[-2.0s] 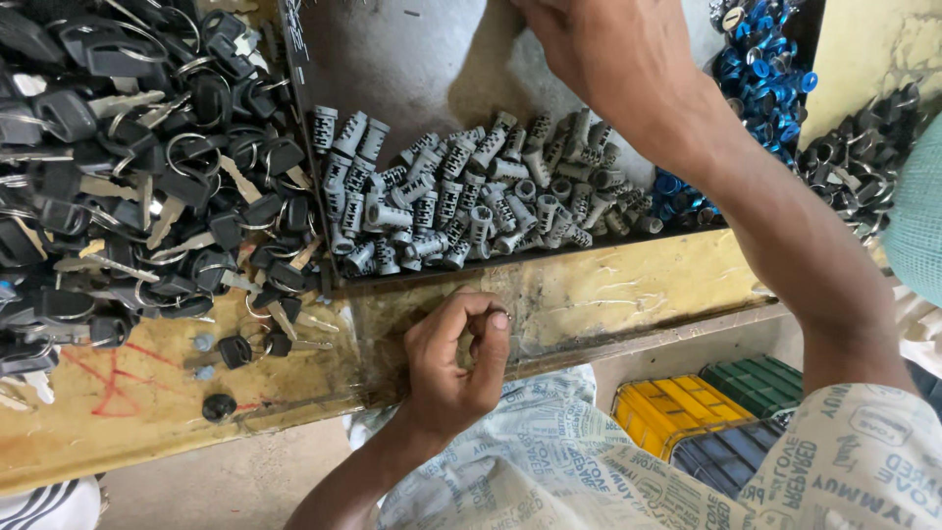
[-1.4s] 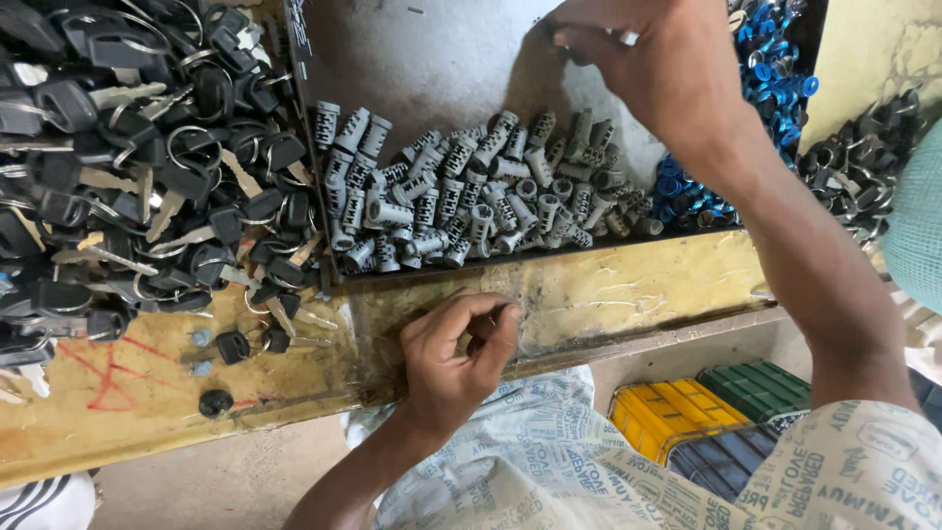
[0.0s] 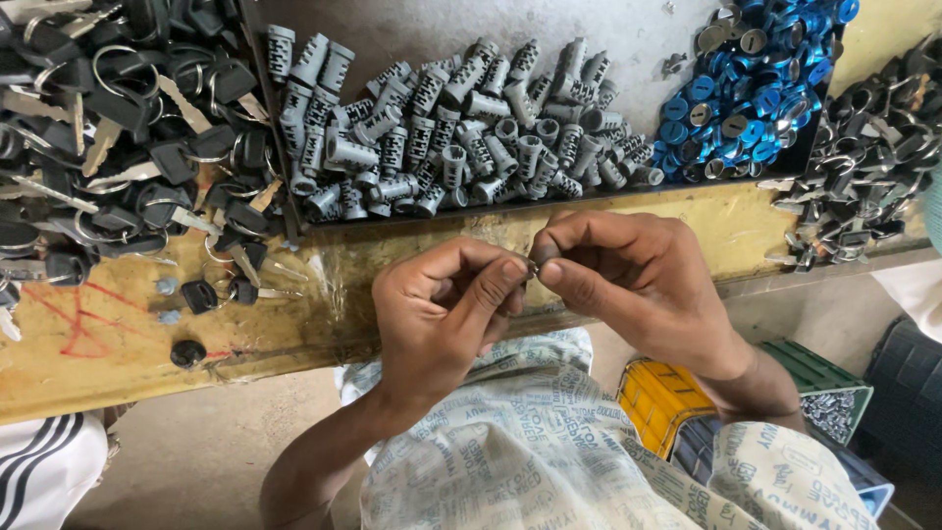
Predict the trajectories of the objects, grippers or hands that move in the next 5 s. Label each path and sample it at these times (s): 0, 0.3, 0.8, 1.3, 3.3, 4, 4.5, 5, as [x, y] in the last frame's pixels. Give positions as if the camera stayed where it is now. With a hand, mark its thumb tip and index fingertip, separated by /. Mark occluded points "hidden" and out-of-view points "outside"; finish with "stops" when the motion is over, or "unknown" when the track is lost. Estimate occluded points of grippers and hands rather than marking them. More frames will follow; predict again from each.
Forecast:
tiny metal lock shutter: [531, 268] [516, 254] hidden hidden hidden [515, 271] [488, 274] [500, 271]
left hand: [516, 269]/[524, 274] [506, 264]/[504, 267] [480, 245]/[477, 245] [479, 242]/[477, 245] [483, 239]/[493, 243] [494, 270]/[509, 260] [477, 271]/[489, 269] [462, 261]/[473, 261]
right hand: [555, 273]/[543, 258] [530, 258]/[533, 242] outside outside outside [522, 265]/[542, 269] [507, 281]/[496, 252] [514, 12]/outside

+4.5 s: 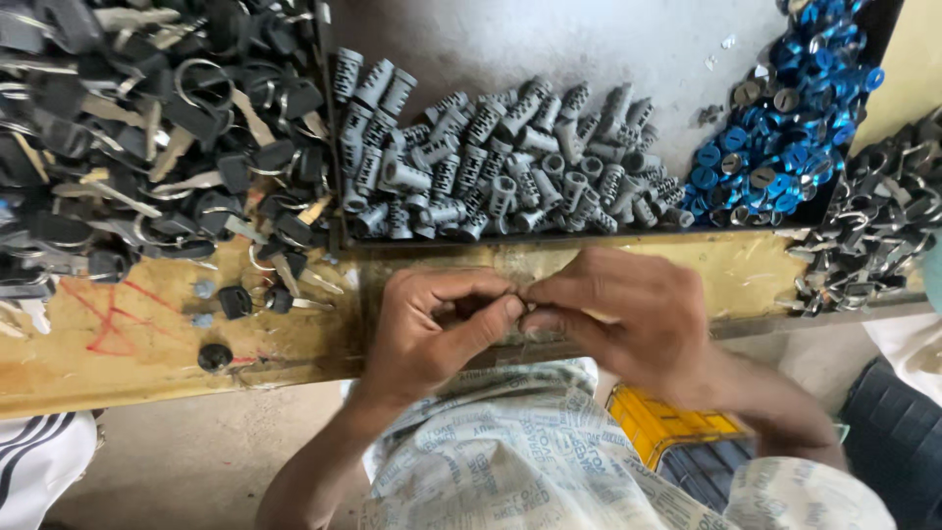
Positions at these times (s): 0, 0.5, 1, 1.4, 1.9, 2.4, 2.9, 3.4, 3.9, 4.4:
grey lock cylinder: hidden [563, 63] [572, 311] [579, 308] [585, 308] [575, 300] [538, 308] [522, 298] [518, 299] [557, 335]
tiny metal lock shutter: [523, 303] [538, 303] [556, 303] [567, 305] [572, 304] hidden hidden hidden hidden hidden
left hand: [513, 300]/[523, 299] [498, 289]/[506, 288] [536, 301]/[549, 326] [555, 303]/[561, 311] [558, 298]/[562, 309] [560, 301]/[548, 310] [536, 306]/[537, 301] [519, 297]/[517, 288] [517, 298]/[516, 287] [565, 341]/[559, 324]
right hand: [539, 312]/[533, 284] [574, 59]/[567, 23] [584, 313]/[594, 279] [580, 312]/[590, 283] [585, 319]/[602, 283] [582, 321]/[590, 281] [634, 276]/[651, 262] [744, 53]/[730, 51] [658, 61]/[670, 45] [583, 336]/[600, 318]

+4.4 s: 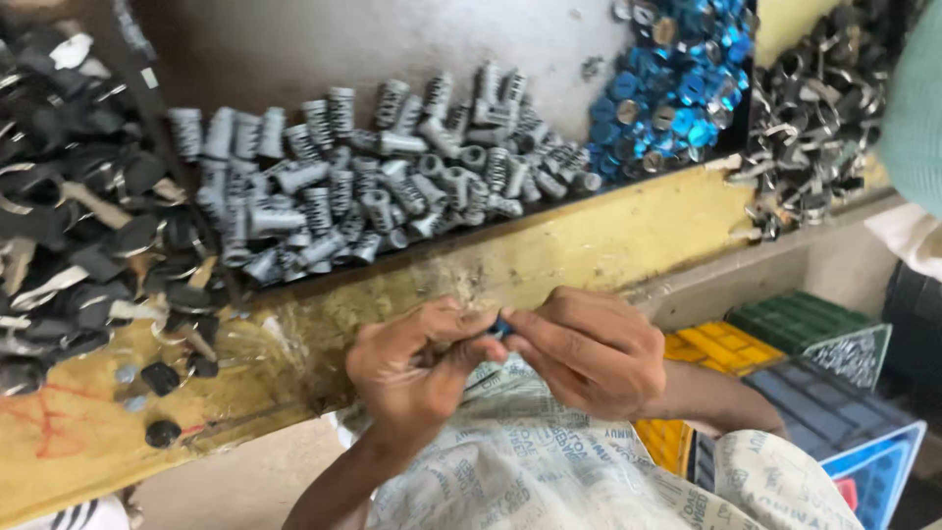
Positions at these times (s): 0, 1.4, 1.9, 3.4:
grey lock cylinder: [487, 330] [465, 313] [452, 327] hidden
blue lock cap: [500, 324] [477, 306] [471, 319] [505, 362]
black-headed keys on a ring: hidden [606, 256] [548, 293] [542, 381]
black-headed keys on a ring: hidden [605, 223] [566, 255] [603, 264]
left hand: [497, 334]/[485, 318] [486, 305]/[482, 290] [479, 329]/[479, 302] [498, 314]/[475, 362]
right hand: [509, 325]/[517, 305] [631, 256]/[633, 227] [559, 301]/[570, 291] [534, 348]/[563, 375]

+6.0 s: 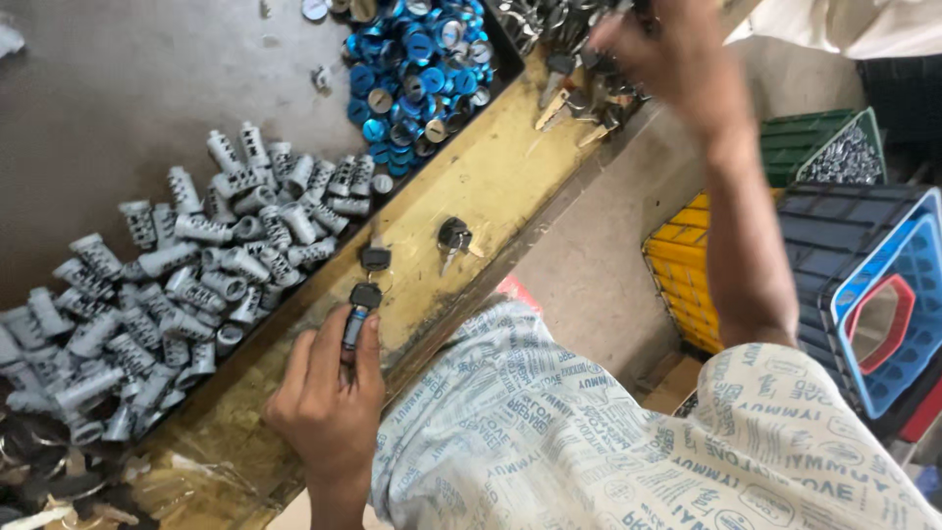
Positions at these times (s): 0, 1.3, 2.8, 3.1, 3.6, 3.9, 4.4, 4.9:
bunch of black-headed keys: hidden hidden [503, 65] [529, 98] [537, 131] [537, 131] [537, 131] hidden
bunch of black-headed keys: hidden hidden hidden hidden hidden outside [589, 66] [541, 111]

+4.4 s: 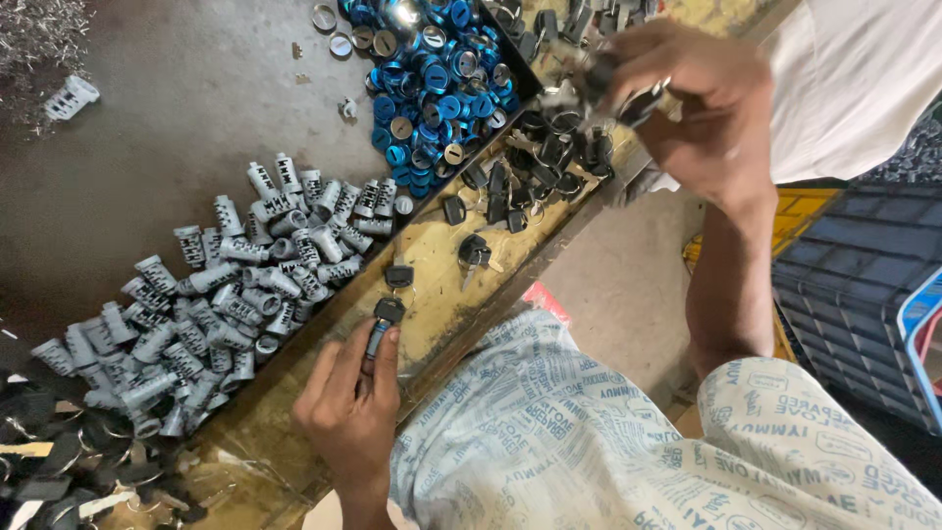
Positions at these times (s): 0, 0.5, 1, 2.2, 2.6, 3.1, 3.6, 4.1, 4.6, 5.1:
grey lock cylinder: [375, 342] [375, 341] [376, 343] [376, 345] [375, 344] [412, 320] [416, 313] [421, 306] stops
blue lock cap: [383, 325] [383, 323] [384, 325] [383, 327] [383, 326] [417, 308] [421, 300] [426, 292] stops
black-headed keys on a ring: [391, 303] [392, 303] [391, 302] [391, 304] [391, 303] [424, 287] [437, 281] [433, 273] stops
bunch of black-headed keys: [603, 88] [558, 132] [558, 132] [558, 132] [558, 132] hidden hidden hidden hidden hidden
bunch of black-headed keys: hidden hidden hidden [588, 13] [561, 35] [561, 118] [558, 129] hidden hidden hidden
left hand: [386, 331]/[367, 319] [388, 333]/[370, 319] [388, 332]/[368, 318] [389, 332]/[370, 318] [388, 334]/[369, 323] [429, 325]/[401, 299] [453, 307]/[426, 275] [370, 348]/[355, 338] [365, 347]/[351, 331] [351, 358]/[364, 355]
right hand: [623, 100]/[603, 97] [625, 122]/[595, 129] [514, 230]/[495, 210] [607, 32]/[594, 9] [591, 74]/[574, 45] [543, 213]/[530, 157] [563, 183]/[608, 107] [342, 50]/[327, 44] [336, 214]/[326, 209] [215, 143]/[202, 143]

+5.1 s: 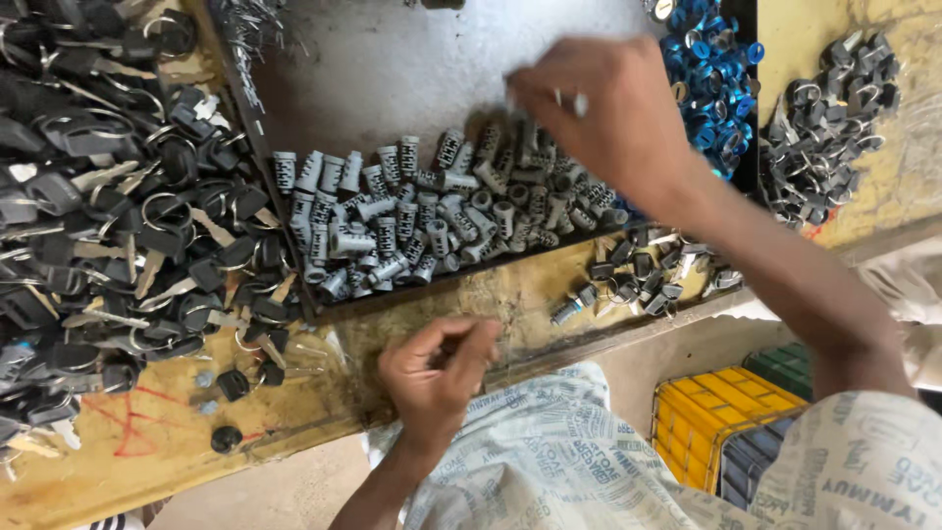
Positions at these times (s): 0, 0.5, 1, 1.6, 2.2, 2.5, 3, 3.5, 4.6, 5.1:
tiny metal lock shutter: hidden hidden hidden [565, 320] [568, 332] [569, 330] [522, 320] hidden hidden [500, 310]
left hand: [487, 322]/[492, 325] [477, 313]/[483, 316] [486, 315]/[489, 318] [506, 326]/[514, 330] [552, 337]/[558, 333] [553, 334]/[557, 334] [510, 326]/[516, 327] [489, 308]/[485, 304] [487, 302]/[491, 299] [482, 313]/[495, 304]
right hand: [521, 93]/[514, 86] [521, 44]/[517, 36] [534, 60]/[530, 54] [573, 320]/[572, 327] [585, 337]/[577, 324] [586, 336]/[581, 327] [529, 231]/[524, 232] [376, 75]/[351, 69] [386, 55]/[389, 51] [510, 311]/[524, 302]

